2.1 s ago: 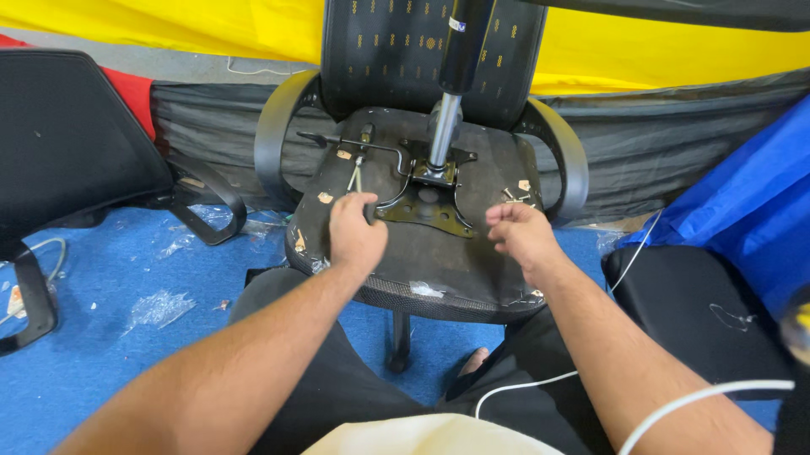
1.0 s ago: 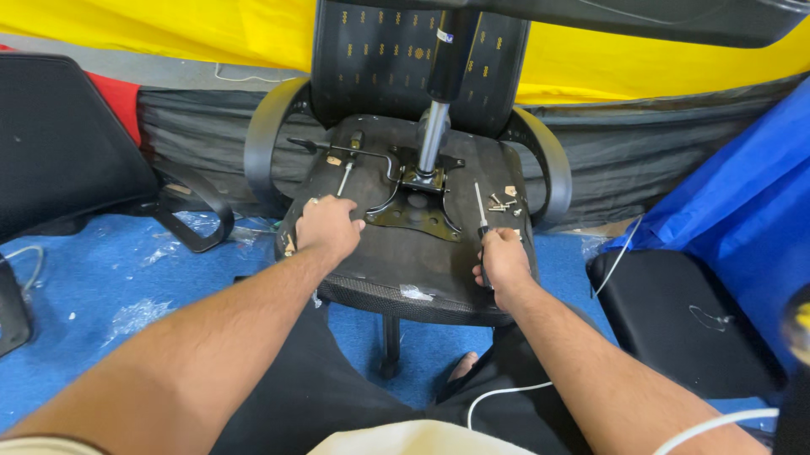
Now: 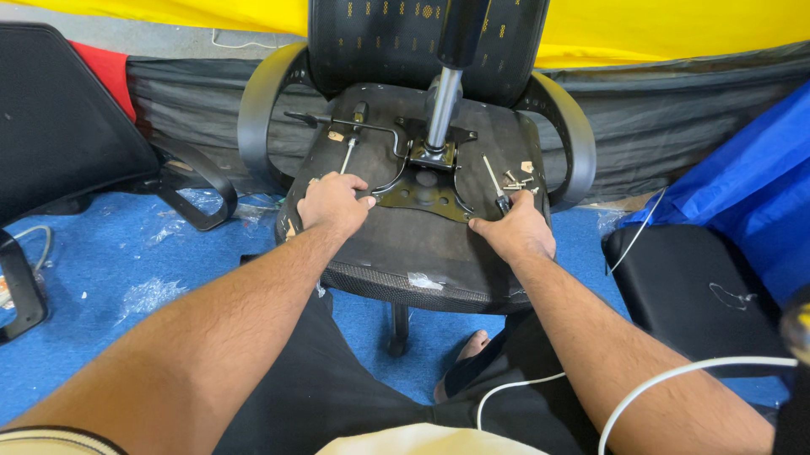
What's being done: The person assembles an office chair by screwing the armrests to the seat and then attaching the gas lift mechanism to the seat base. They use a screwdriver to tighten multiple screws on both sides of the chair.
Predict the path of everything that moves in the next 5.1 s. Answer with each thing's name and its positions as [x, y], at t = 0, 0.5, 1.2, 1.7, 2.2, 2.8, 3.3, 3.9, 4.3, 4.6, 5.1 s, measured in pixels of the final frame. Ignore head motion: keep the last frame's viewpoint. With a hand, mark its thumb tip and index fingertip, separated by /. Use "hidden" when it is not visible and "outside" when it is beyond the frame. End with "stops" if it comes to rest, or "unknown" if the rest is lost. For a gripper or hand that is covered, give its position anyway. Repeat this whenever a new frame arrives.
right hand: [472, 225]/[517, 195] [472, 224]/[516, 196] [473, 223]/[512, 196] [474, 223]/[510, 196] [476, 223]/[504, 204] [474, 224]/[485, 216] [488, 207]/[484, 193] [484, 214]/[474, 198] [482, 219]/[472, 196] [470, 220]/[478, 207] [473, 205]/[476, 208]

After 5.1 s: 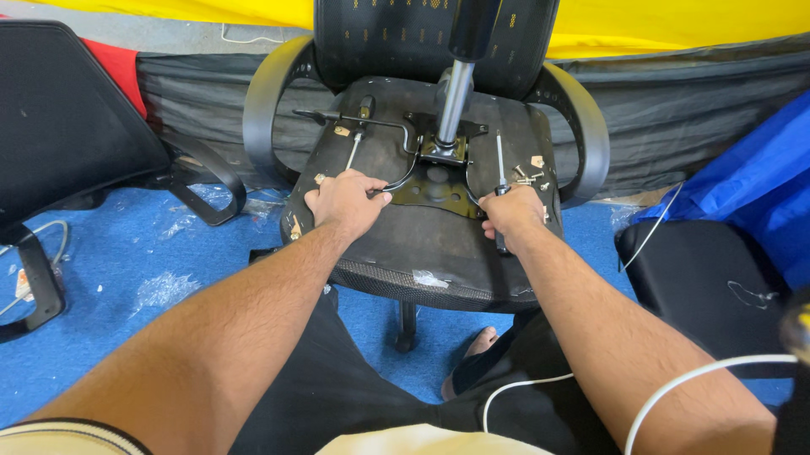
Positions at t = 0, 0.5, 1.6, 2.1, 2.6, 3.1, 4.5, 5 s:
black-handled screwdriver: [501, 191] [498, 190] [556, 214] [573, 212] [575, 216] [562, 209] [530, 194] [494, 190]
small silver screw: hidden hidden hidden hidden [515, 174] [472, 176] [396, 195] [394, 194]
left hand: [387, 200]/[384, 189] [386, 202]/[385, 193] [342, 179]/[349, 169] [520, 198]/[528, 184] [513, 172]/[517, 173] [473, 176]/[475, 169] [394, 198]/[393, 194] [392, 198]/[393, 196]
right hand: [481, 201]/[485, 204] [479, 202]/[483, 205] [556, 217]/[563, 198] [575, 221]/[579, 207] [578, 226]/[583, 212] [566, 226]/[569, 202] [523, 197]/[554, 170] [490, 190]/[520, 159]

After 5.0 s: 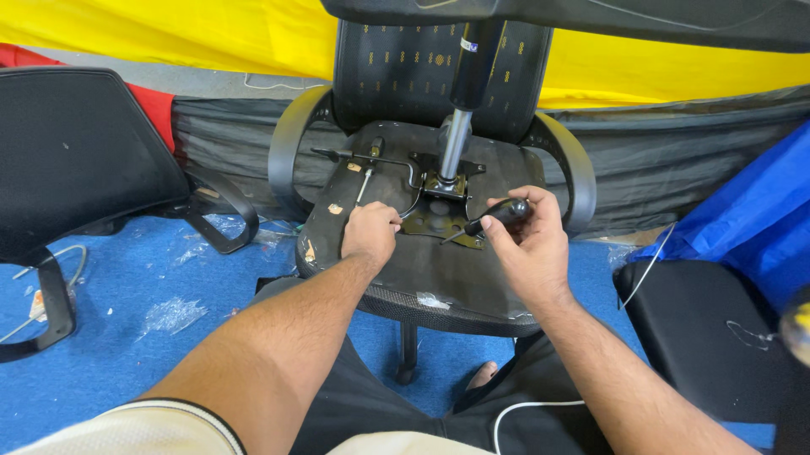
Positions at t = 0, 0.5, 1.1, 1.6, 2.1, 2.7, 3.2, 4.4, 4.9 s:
black-handled screwdriver: [489, 220] [464, 205] [439, 183] [422, 175] [408, 172] [399, 173] [395, 176] [403, 178] [405, 176]
right hand: [486, 220]/[511, 193] [459, 199]/[482, 163] [430, 177]/[448, 133] [422, 162]/[444, 121] [402, 163]/[418, 114] [391, 142]/[391, 119] [386, 128]/[377, 135] [403, 110]/[396, 134] [388, 126]/[401, 132]

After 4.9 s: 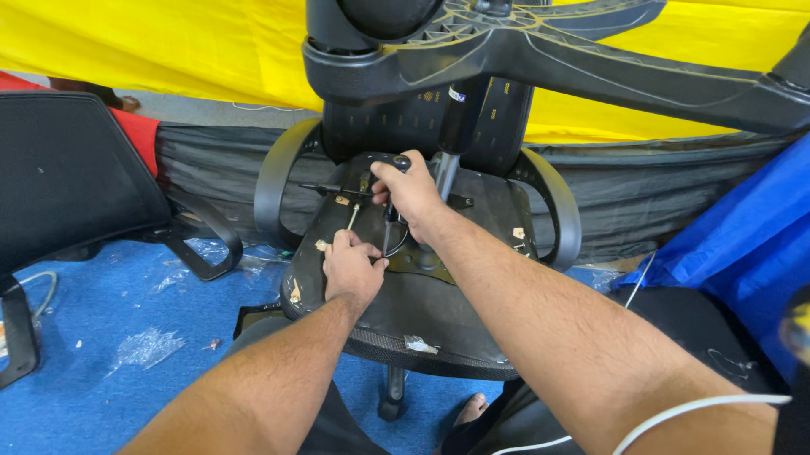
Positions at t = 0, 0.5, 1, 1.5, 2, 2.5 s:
right hand: [373, 161]/[386, 165] [382, 143]/[380, 160] [381, 149]/[369, 164] [383, 145]/[385, 152] [374, 147]/[365, 165] [378, 149]/[363, 158]

